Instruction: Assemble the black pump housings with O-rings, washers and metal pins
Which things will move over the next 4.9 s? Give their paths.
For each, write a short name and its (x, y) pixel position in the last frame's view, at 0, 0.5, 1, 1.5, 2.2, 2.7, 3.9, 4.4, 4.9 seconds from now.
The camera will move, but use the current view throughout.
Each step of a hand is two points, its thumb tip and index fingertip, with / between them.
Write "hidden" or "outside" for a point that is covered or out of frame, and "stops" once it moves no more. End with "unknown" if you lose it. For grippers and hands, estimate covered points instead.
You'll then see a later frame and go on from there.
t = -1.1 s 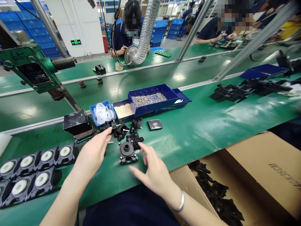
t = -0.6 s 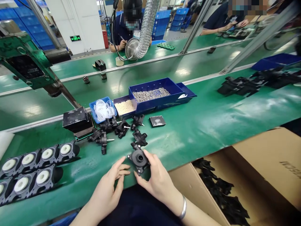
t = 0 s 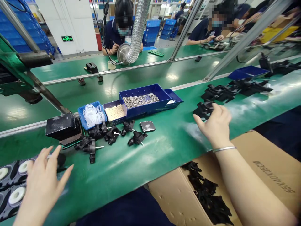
black pump base with white impeller: (58, 161) (61, 171) (99, 179) (101, 187) (95, 189) (94, 190) (44, 129) (43, 129) (123, 160)
black pump cover with white shaft: (137, 138) (138, 146) (127, 152) (97, 173) (103, 178) (102, 179) (45, 121) (43, 121) (122, 154)
left hand: (70, 163)/(62, 146) (67, 178)/(66, 158) (105, 190)/(96, 162) (109, 194)/(93, 162) (108, 195)/(94, 163) (107, 196)/(91, 167) (52, 132)/(45, 118) (47, 133)/(40, 118) (123, 169)/(121, 150)
right hand: (191, 114)/(208, 105) (135, 143)/(133, 141) (127, 141)/(124, 147) (98, 171)/(99, 166) (104, 183)/(100, 177) (102, 182)/(100, 176) outside/(31, 143) unknown

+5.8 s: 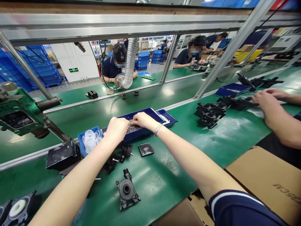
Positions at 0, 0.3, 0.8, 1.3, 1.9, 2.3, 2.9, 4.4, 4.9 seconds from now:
left hand: (129, 128)/(129, 128) (133, 127)/(131, 122) (127, 124)/(129, 125) (123, 165)/(122, 166) (118, 182)/(119, 180) (113, 178)/(115, 167) (132, 130)/(131, 130) (123, 208)/(123, 212) (119, 211)/(112, 185)
right hand: (132, 123)/(134, 125) (142, 119)/(141, 120) (136, 189)/(140, 189) (142, 205)/(137, 202) (140, 201)/(137, 199) (143, 199)/(140, 189) (135, 123)/(137, 124) (135, 181)/(130, 179) (137, 205)/(136, 172)

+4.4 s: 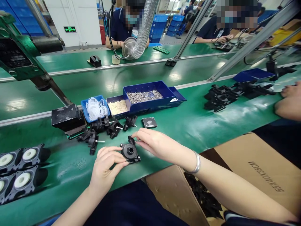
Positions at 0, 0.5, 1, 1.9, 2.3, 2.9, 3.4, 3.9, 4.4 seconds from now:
black pump base with white impeller: (131, 155) (131, 155) (180, 129) hidden hidden hidden hidden hidden hidden
black pump cover with white shaft: (130, 150) (130, 150) (181, 123) hidden hidden hidden hidden hidden hidden
black pump base with white impeller: (24, 181) (24, 181) (24, 181) (24, 181) (24, 181) (24, 181) (46, 193) (89, 170) (83, 175)
black pump cover with white shaft: (92, 141) (92, 141) (92, 141) (92, 141) (90, 144) (96, 171) (97, 158) (78, 157) (87, 166)
left hand: (126, 161)/(125, 164) (120, 164)/(116, 144) (136, 170)/(143, 150) (135, 173)/(147, 164) (93, 149)/(89, 147) (92, 182)/(92, 167) (56, 197)/(51, 175) (95, 178)/(78, 151) (96, 179)/(78, 152)
right hand: (138, 143)/(134, 141) (138, 160)/(141, 135) (176, 130)/(190, 122) unknown

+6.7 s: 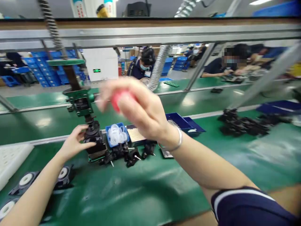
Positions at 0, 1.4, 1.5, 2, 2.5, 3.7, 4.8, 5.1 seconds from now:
black pump base with white impeller: (93, 138) (143, 181) stops
black pump cover with white shaft: (94, 131) (143, 174) stops
left hand: (95, 146)/(90, 131) (158, 127)/(156, 126) (159, 127)/(157, 124) (157, 130)/(156, 128) (153, 132)/(153, 133) (137, 169)/(140, 160) (137, 165)/(137, 166) (138, 166)/(139, 167)
right hand: (118, 103)/(110, 100) (164, 118)/(164, 119) (168, 118)/(168, 118) (154, 162)/(153, 161) (152, 169)/(150, 169) (160, 118)/(159, 120) (159, 127)/(160, 128) (159, 127)/(160, 128)

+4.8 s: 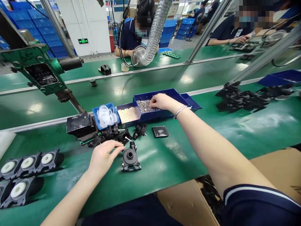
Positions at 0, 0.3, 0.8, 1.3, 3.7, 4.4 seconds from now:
left hand: (123, 148)/(123, 148) (124, 148)/(125, 149) (124, 148)/(126, 147) (130, 178)/(122, 142) (133, 173)/(137, 156) (92, 150)/(94, 145)
right hand: (149, 106)/(151, 107) (150, 106)/(151, 107) (151, 105)/(151, 106) (152, 100)/(149, 100) (203, 110)/(208, 108) (108, 150)/(105, 151)

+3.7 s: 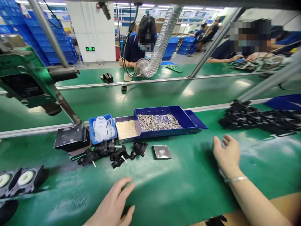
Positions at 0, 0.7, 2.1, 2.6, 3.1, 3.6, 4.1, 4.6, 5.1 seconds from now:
black pump cover with white shaft: (89, 158) (88, 161) (79, 198) (78, 196) (78, 197) (77, 200) (78, 200) (78, 201) (76, 204)
left hand: (127, 204)/(134, 184) (82, 168)/(85, 162) (71, 103)/(71, 100) (73, 105)/(72, 104) (67, 159)/(77, 133) (72, 155)/(81, 132) (72, 153)/(80, 131) (72, 156)/(80, 132) (76, 159)/(81, 134)
right hand: (212, 132)/(217, 130) (99, 176)/(95, 177) (81, 187)/(78, 188) (80, 187)/(77, 187) (79, 188)/(76, 189) (78, 192)/(76, 191) (78, 192)/(77, 191) (77, 193)/(76, 193) (76, 196)/(73, 195)

